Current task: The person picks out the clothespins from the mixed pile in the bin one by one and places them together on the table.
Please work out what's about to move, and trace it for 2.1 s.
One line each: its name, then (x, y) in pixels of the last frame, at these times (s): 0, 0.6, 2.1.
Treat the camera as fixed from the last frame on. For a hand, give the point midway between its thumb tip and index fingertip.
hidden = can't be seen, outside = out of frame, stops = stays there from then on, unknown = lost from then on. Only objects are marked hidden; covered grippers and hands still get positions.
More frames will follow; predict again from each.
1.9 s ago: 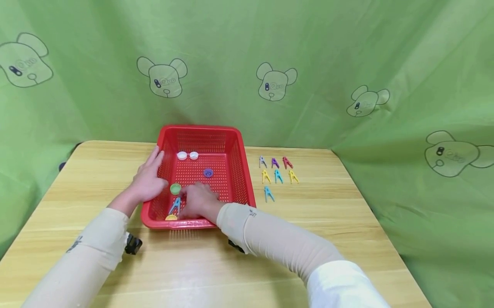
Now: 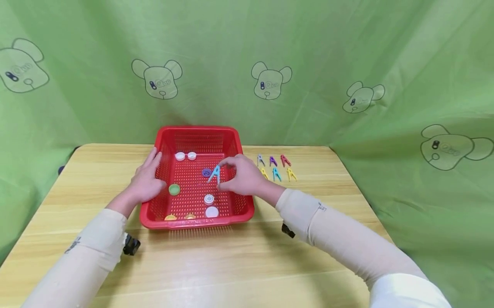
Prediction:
light blue clothespin: (215, 175) (242, 173) (280, 190)
right hand: (231, 176) (257, 175) (293, 190)

